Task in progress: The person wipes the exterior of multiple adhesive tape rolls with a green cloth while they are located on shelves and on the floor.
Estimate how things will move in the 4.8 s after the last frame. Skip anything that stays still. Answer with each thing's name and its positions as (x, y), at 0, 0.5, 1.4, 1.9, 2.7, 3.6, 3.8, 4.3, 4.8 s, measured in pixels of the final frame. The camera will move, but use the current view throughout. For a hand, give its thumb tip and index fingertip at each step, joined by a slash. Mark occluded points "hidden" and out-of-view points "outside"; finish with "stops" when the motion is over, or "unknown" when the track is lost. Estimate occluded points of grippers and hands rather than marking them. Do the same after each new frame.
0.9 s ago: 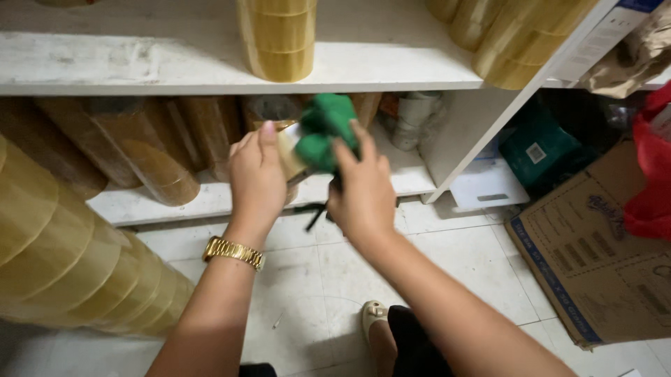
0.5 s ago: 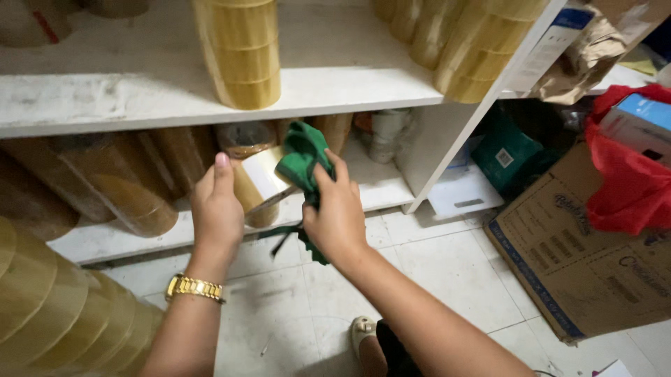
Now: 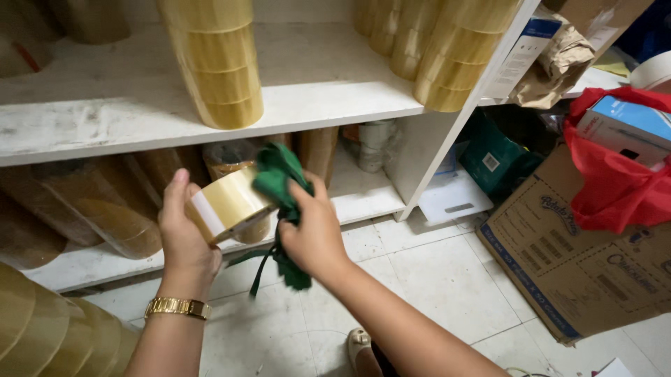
yellowish clear tape roll: (231, 205) (237, 204) (248, 201) (243, 195) (236, 186) (211, 187) (206, 187) (252, 188) (216, 187)
green cloth with strings: (283, 196) (257, 190) (287, 242) (253, 196) (270, 255) (245, 199) (232, 218) (302, 221) (273, 225)
left hand: (181, 175)/(202, 208) (232, 208)/(238, 197) (193, 176)/(216, 194) (217, 179)/(219, 201) (189, 163)/(208, 167) (234, 183)/(246, 183) (163, 169)/(197, 178) (186, 172)/(208, 164) (162, 158)/(214, 172)
right hand: (287, 221)/(278, 181) (286, 244)/(245, 197) (280, 230)/(274, 205) (282, 234)/(241, 196) (272, 231)/(273, 203) (278, 242)/(248, 199) (275, 254)/(226, 218) (306, 215)/(307, 185) (282, 238)/(265, 204)

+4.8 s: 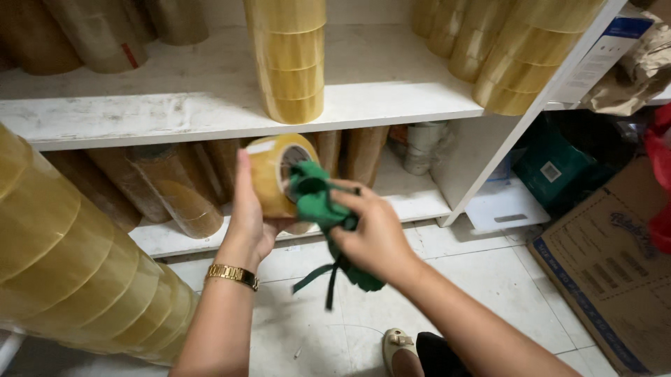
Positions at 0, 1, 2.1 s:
yellowish clear tape roll: (280, 175) (310, 186) (301, 161)
green cloth with strings: (329, 215) (340, 236) (312, 202)
left hand: (240, 144)/(277, 161) (309, 174)/(304, 158) (250, 147)/(296, 147)
right hand: (336, 227)/(323, 194) (324, 213)/(332, 196) (334, 220)/(315, 193)

